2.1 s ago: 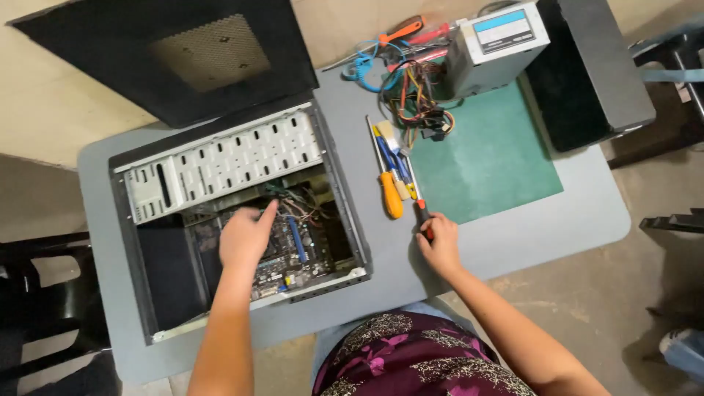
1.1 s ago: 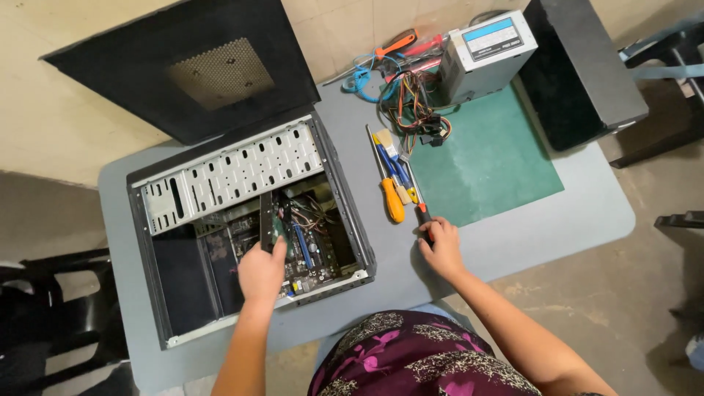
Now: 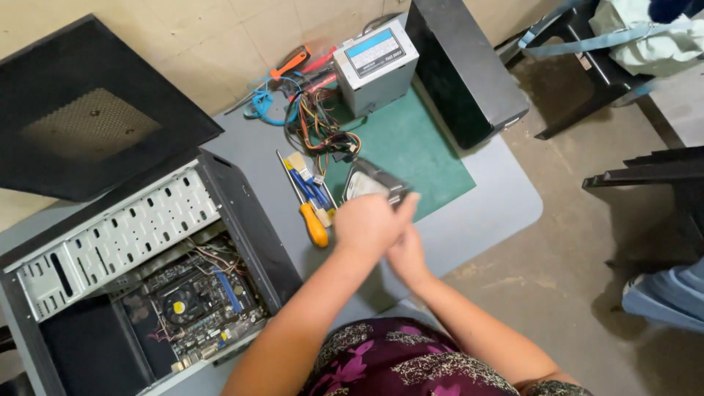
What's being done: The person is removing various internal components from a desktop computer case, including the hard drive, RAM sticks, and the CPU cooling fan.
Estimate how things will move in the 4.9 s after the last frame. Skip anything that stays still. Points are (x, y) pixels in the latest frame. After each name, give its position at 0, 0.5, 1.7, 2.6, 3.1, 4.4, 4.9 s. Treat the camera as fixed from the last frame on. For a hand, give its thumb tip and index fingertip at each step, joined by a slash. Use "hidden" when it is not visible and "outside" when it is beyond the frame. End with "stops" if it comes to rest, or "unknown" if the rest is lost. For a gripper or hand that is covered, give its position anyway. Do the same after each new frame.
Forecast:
silver hard disk drive: (374, 185) (413, 135) (417, 138) (406, 182) (405, 184) (348, 157) (347, 154)
bundle of multicolored power supply cables: (319, 126) (319, 126) (319, 126) (321, 119) (325, 117) (333, 123) (329, 128)
left hand: (412, 202)/(382, 223) (396, 230)/(380, 252) (350, 179)/(332, 183) (347, 131)/(321, 150) (363, 124)/(331, 146) (352, 105)/(339, 136) (347, 139)/(340, 144)
right hand: (364, 238)/(375, 217) (411, 149)/(413, 151) (423, 151)/(426, 152) (419, 193)/(419, 194) (419, 198)/(418, 196) (337, 167)/(340, 187) (345, 176)/(347, 186)

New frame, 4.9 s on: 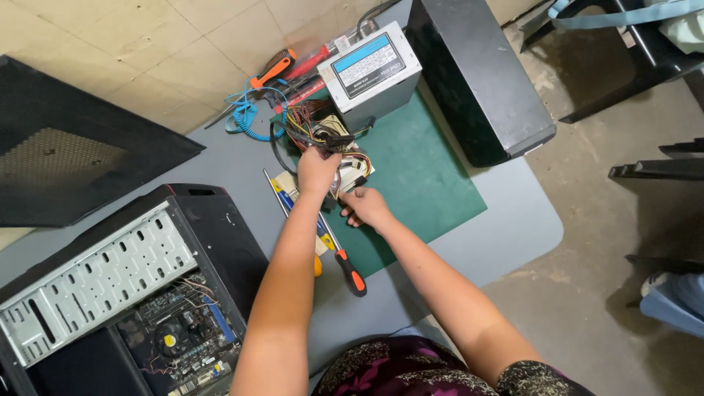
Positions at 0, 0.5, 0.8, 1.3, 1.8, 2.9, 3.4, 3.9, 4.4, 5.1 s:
bundle of multicolored power supply cables: (322, 140) (324, 148) (324, 148) (324, 148) (324, 148) (317, 147) (316, 149) (316, 147) (314, 148) (300, 127)
left hand: (342, 156)/(334, 160) (350, 205)/(356, 192) (358, 204)/(356, 189) (362, 196)/(363, 182) (358, 197)/(362, 193) (329, 137)/(285, 148) (315, 146)/(307, 155) (313, 139)/(297, 150) (314, 144)/(292, 146) (304, 123)/(294, 135)
right hand: (340, 196)/(344, 206) (362, 199)/(356, 200) (361, 209)/(361, 199) (364, 199)/(364, 194) (374, 149)/(375, 146) (343, 183)/(344, 167) (334, 186)/(340, 162) (330, 178)/(346, 146) (329, 184)/(333, 155) (326, 194)/(347, 148)

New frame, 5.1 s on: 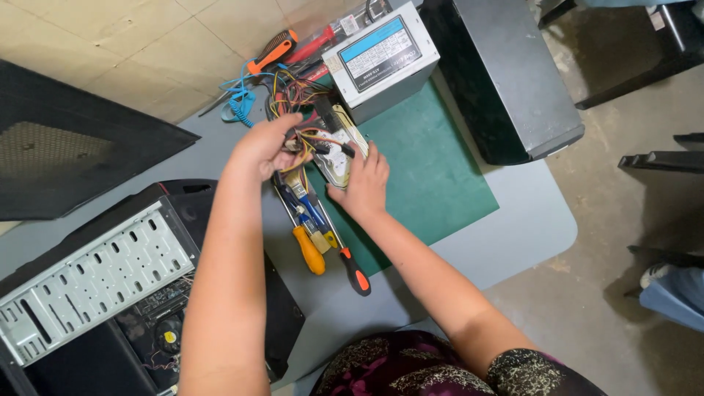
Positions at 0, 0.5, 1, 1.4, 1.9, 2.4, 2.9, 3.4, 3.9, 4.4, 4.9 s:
bundle of multicolored power supply cables: (303, 119) (298, 113) (299, 112) (319, 126) (323, 140) (317, 142) (328, 133) (320, 151) stops
left hand: (307, 116)/(296, 127) (298, 94)/(293, 112) (299, 93)/(297, 110) (307, 113)/(303, 131) (310, 149)/(304, 160) (335, 169)/(304, 176) (352, 301)/(346, 281) outside/(142, 392) (93, 393)/(110, 374) (89, 395)/(106, 375) (97, 381)/(117, 366)
right hand: (329, 190)/(353, 142) (319, 186)/(339, 147) (274, 198)/(286, 163) (361, 126)/(356, 127) (357, 149)/(358, 147) (368, 142)/(365, 131) (368, 144)/(363, 138) (328, 188)/(324, 178) (191, 310)/(191, 292) (240, 251)/(242, 250) (208, 281)/(204, 266)

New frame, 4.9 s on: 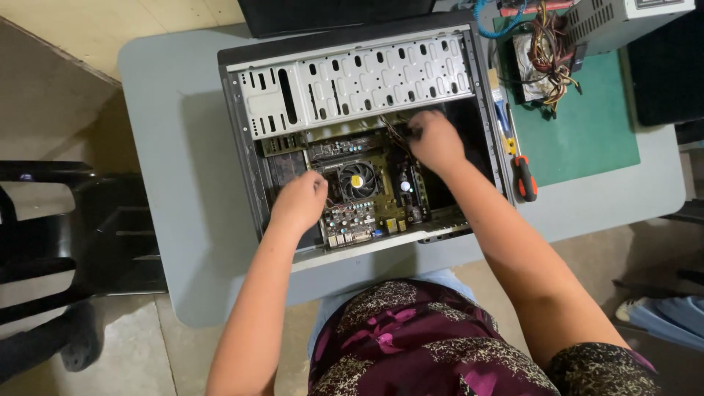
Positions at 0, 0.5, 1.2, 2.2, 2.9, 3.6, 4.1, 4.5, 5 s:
black RAM stick: (347, 157) (347, 157) (349, 154) (350, 148) (361, 144) (374, 167) (442, 187) (647, 70) (676, 14)
left hand: (329, 184)/(326, 186) (317, 160)/(312, 166) (314, 158)/(314, 160) (312, 159)/(313, 161) (338, 155)/(334, 151) (352, 179)/(351, 175) (421, 184)/(414, 171) (454, 198)/(425, 181) (446, 187)/(417, 176)
right hand: (413, 143)/(411, 129) (391, 144)/(389, 144) (393, 143)/(389, 139) (399, 143)/(391, 140) (395, 144)/(388, 143) (395, 162)/(391, 150) (441, 189)/(450, 188) (648, 87)/(655, 78) (686, 20)/(683, 21)

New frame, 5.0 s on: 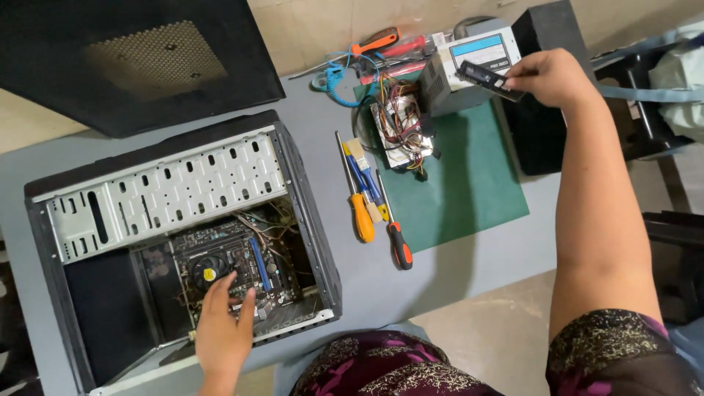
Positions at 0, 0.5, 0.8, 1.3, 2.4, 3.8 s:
black RAM stick: (489, 80) (481, 66) (485, 95) (474, 142) (458, 124) (464, 131)
left hand: (251, 289)/(235, 273) (250, 289)/(234, 275) (249, 289)/(236, 274) (250, 288)/(237, 272) (251, 288)/(241, 275) (341, 238)/(344, 223)
right hand: (508, 82)/(507, 82) (503, 53)/(499, 61) (502, 80)/(497, 90) (486, 140)/(484, 144) (474, 111)/(468, 115) (475, 127)/(482, 134)

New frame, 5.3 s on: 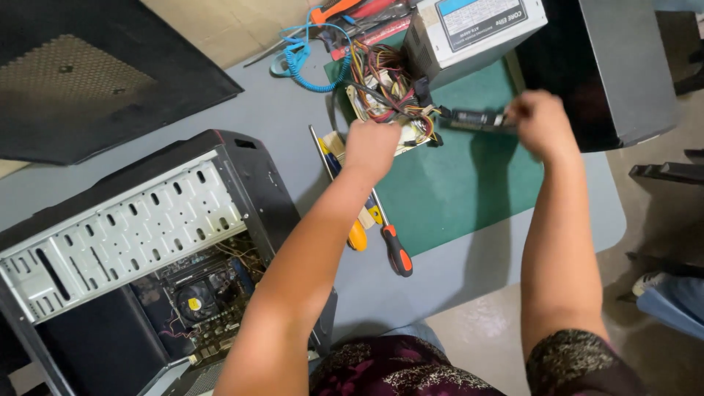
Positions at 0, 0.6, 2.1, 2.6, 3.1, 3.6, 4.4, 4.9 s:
black RAM stick: (477, 120) (452, 100) (392, 155) stops
left hand: (386, 143)/(388, 143) (368, 179)/(376, 164) (150, 302)/(153, 283) (144, 307)/(146, 291) (130, 307)/(140, 293) (124, 308)/(136, 294) (128, 302)/(137, 289) (129, 301)/(140, 288)
right hand: (512, 113)/(509, 112) (477, 82)/(476, 81) (251, 281)/(259, 280) (281, 265)/(281, 260) (281, 271)/(285, 260) (264, 278)/(268, 269) (276, 280)/(273, 277) (278, 272)/(283, 261)

